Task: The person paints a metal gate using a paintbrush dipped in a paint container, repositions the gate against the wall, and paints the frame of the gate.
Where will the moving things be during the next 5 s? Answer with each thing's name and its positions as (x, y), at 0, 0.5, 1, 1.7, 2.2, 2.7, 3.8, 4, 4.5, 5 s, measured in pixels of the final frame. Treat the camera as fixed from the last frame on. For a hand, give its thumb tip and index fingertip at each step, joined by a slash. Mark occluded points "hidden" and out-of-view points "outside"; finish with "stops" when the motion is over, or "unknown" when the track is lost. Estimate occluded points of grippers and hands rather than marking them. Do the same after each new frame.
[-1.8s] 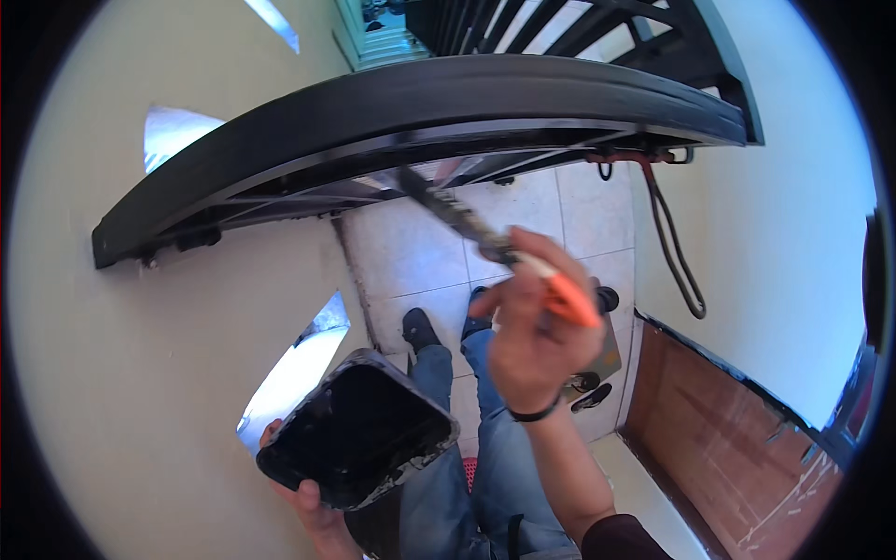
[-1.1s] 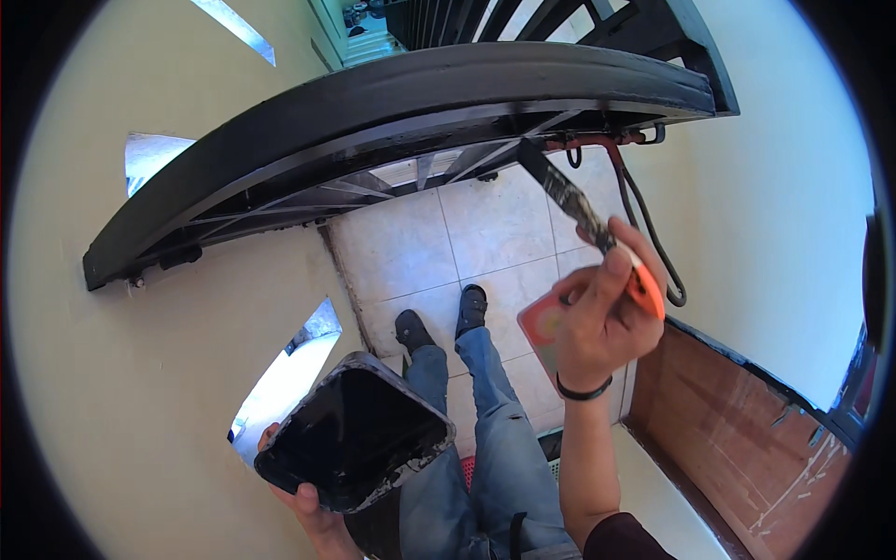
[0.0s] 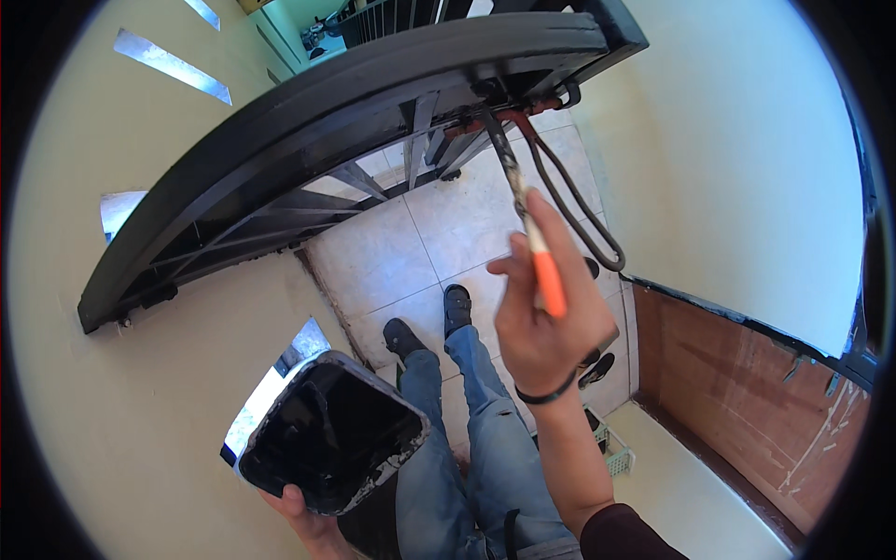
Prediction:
paintbrush with orange-tipped handle: (521, 203) (626, 349) (601, 451) (544, 498) outside outside (474, 217) (452, 206) (450, 172) (449, 180)
black rectangular paint container: (333, 434) (372, 400) (462, 397) (483, 442) (482, 503) (483, 515) (404, 378) (384, 356) (373, 360) (378, 369)
left hand: (288, 493)/(265, 435) (326, 461)/(299, 408) (434, 447)/(386, 406) (472, 490)/(423, 468) (478, 537)/(441, 522) (482, 546)/(447, 530) (399, 420)/(378, 407) (383, 393)/(367, 382) (378, 394)/(364, 385) (386, 404)/(370, 395)
right hand: (515, 238)/(535, 199) (727, 399)/(685, 349) (633, 490)/(636, 447) (578, 506)/(555, 518) outside outside (476, 229)/(476, 238) (453, 217)/(453, 230) (450, 185)/(446, 195) (444, 194)/(446, 202)

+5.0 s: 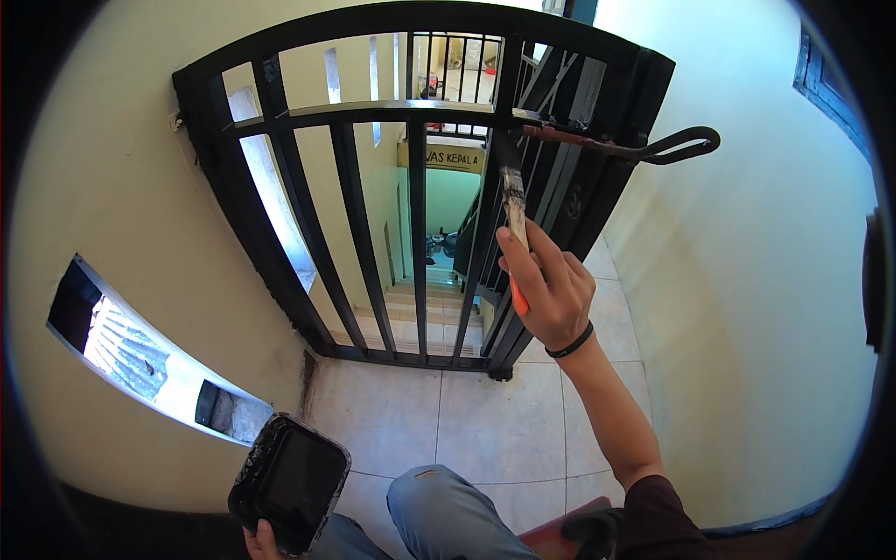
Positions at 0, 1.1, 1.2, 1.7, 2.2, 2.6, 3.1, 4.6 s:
paintbrush with orange-tipped handle: (514, 214) (512, 205) (510, 203) (499, 252) (504, 403) (454, 541) outside (433, 546)
black rectangular paint container: (290, 483) (287, 500) (287, 499) (288, 501) (296, 503) (321, 520) (335, 531) (339, 530)
left hand: (262, 521)/(255, 503) (260, 540)/(248, 518) (260, 541)/(248, 518) (260, 540)/(252, 519) (267, 541)/(258, 518) (293, 555)/(280, 535) outside/(296, 546) outside/(294, 541)
right hand: (501, 254)/(502, 227) (497, 246)/(498, 217) (499, 245)/(499, 217) (501, 283)/(494, 258) (508, 434)/(516, 407) (517, 545)/(483, 520) outside (485, 559)/(463, 529)

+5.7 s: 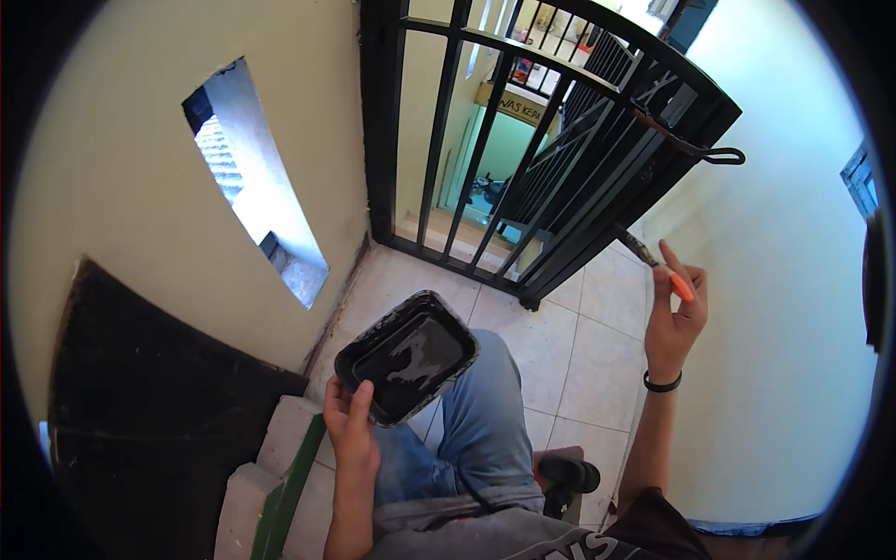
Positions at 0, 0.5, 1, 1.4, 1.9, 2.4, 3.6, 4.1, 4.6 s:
paintbrush with orange-tipped handle: (651, 260) (495, 303) (411, 393) (467, 349) (488, 300) (475, 294) (464, 291) (465, 287) (508, 373)
black rectangular paint container: (407, 357) (361, 341) (389, 408) (393, 424) stops
left hand: (367, 385)/(351, 366) (324, 356)/(316, 341) (369, 424)/(358, 414) (373, 441)/(362, 431) (372, 437)/(359, 423) stops
right hand: (658, 271)/(666, 250) (508, 317)/(504, 301) (428, 418)/(420, 397) (487, 348)/(481, 345) (499, 290)/(503, 295) (476, 294)/(478, 287) (470, 303)/(468, 296) (470, 301)/(467, 294) (516, 374)/(517, 369)

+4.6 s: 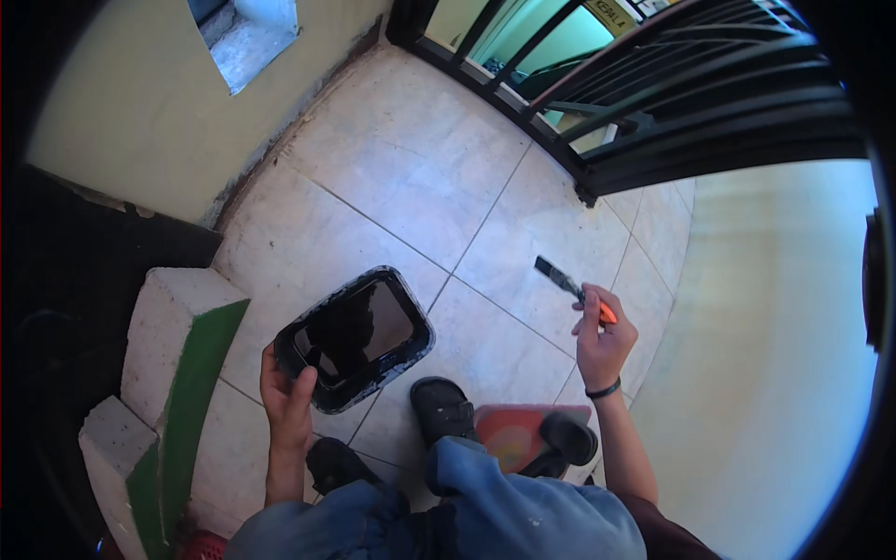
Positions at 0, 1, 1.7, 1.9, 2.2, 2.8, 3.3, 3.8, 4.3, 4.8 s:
paintbrush with orange-tipped handle: (575, 290) (612, 267) (594, 204) (587, 198) (591, 204) (598, 218) (563, 271) (489, 347) (400, 361) (439, 54)
black rectangular paint container: (354, 339) (369, 368) (371, 351) (366, 351) (368, 352) (364, 355) (348, 347) (342, 348) stops
left hand: (314, 370)/(292, 334) (306, 386)/(292, 356) (296, 390)/(281, 356) (296, 390)/(278, 356) (298, 390)/(280, 355) (300, 391)/(276, 354) (314, 370)/(295, 344) (319, 367)/(301, 344) (324, 367)/(305, 347) (341, 380)/(306, 355)
right hand: (591, 295)/(591, 287) (613, 277)/(615, 263) (590, 208)/(594, 198) (586, 205)/(590, 194) (588, 208)/(592, 198) (593, 220)/(596, 210) (581, 285)/(578, 269) (507, 363)/(502, 344) (413, 380)/(405, 356) (442, 47)/(441, 50)

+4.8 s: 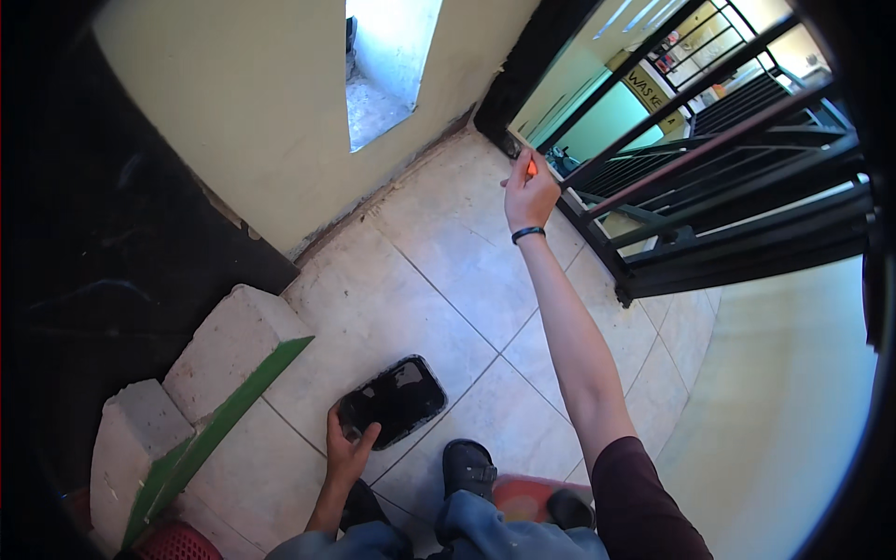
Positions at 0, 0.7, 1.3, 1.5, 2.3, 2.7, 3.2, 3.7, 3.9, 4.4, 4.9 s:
paintbrush with orange-tipped handle: (521, 155) (517, 141) (518, 140) (530, 162) (556, 342) (566, 365) (517, 385) (481, 389) (504, 368) (441, 385) (419, 389)
left hand: (378, 426)/(347, 397) (380, 437)/(343, 404) (381, 438)/(344, 403) (382, 438)/(343, 402) (393, 425)/(348, 395) (385, 421)/(344, 393) (349, 467)/(301, 439) (346, 461)/(299, 434) (347, 464)/(301, 438) (360, 475)/(314, 453) (352, 474)/(313, 447)
right hand: (526, 151)/(522, 151) (514, 128)/(514, 128) (515, 127)/(515, 127) (525, 150)/(523, 148) (591, 362)/(576, 350) (601, 391)/(584, 379) (548, 416)/(536, 401) (505, 429)/(501, 411) (527, 412)/(524, 390) (460, 435)/(466, 412) (446, 437)/(446, 414)

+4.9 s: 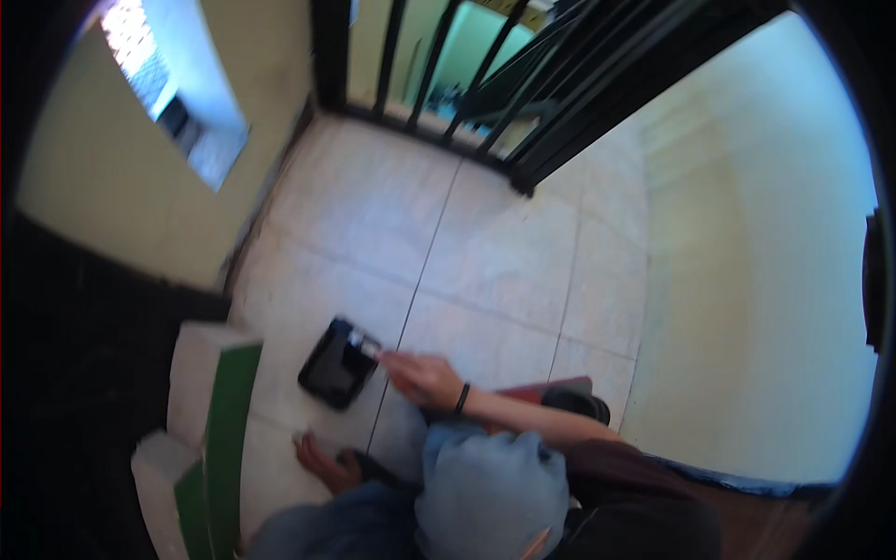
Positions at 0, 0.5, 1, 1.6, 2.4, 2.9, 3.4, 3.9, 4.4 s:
left hand: (350, 446)/(309, 436) (356, 442)/(313, 432) (343, 436)/(319, 431) (323, 382)/(315, 375) (320, 377)/(317, 375) (321, 381)/(320, 379) stops

